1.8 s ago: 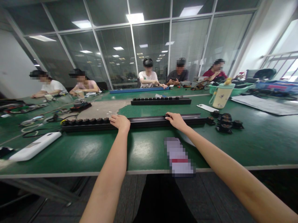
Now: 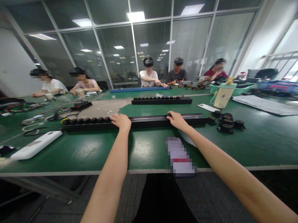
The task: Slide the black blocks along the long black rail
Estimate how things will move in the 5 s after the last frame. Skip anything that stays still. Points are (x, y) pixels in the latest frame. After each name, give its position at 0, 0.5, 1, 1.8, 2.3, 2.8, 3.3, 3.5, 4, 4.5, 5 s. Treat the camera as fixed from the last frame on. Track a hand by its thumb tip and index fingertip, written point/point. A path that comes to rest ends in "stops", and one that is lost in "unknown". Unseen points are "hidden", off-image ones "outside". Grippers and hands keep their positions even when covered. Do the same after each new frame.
left hand: (122, 117)/(119, 116) (122, 117)/(120, 116) (123, 118)/(119, 117) (127, 118)/(122, 116) (124, 120)/(119, 117) (127, 120)/(117, 113) (129, 119)/(120, 113) stops

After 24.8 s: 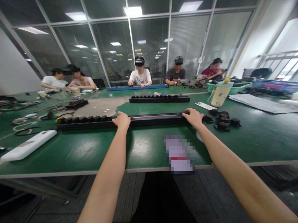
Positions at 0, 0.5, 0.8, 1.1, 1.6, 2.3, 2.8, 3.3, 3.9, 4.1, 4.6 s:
small black block: (188, 112) (188, 112) (189, 112) (189, 112) (189, 113) (189, 113) (190, 113) (191, 113) (192, 113) stops
right hand: (184, 114)/(185, 113) (185, 114)/(186, 113) (185, 114)/(186, 113) (186, 114)/(187, 113) (185, 114)/(192, 113) (186, 114)/(190, 118) (186, 114)/(193, 116) (186, 113)/(194, 115) (189, 113)/(196, 116) stops

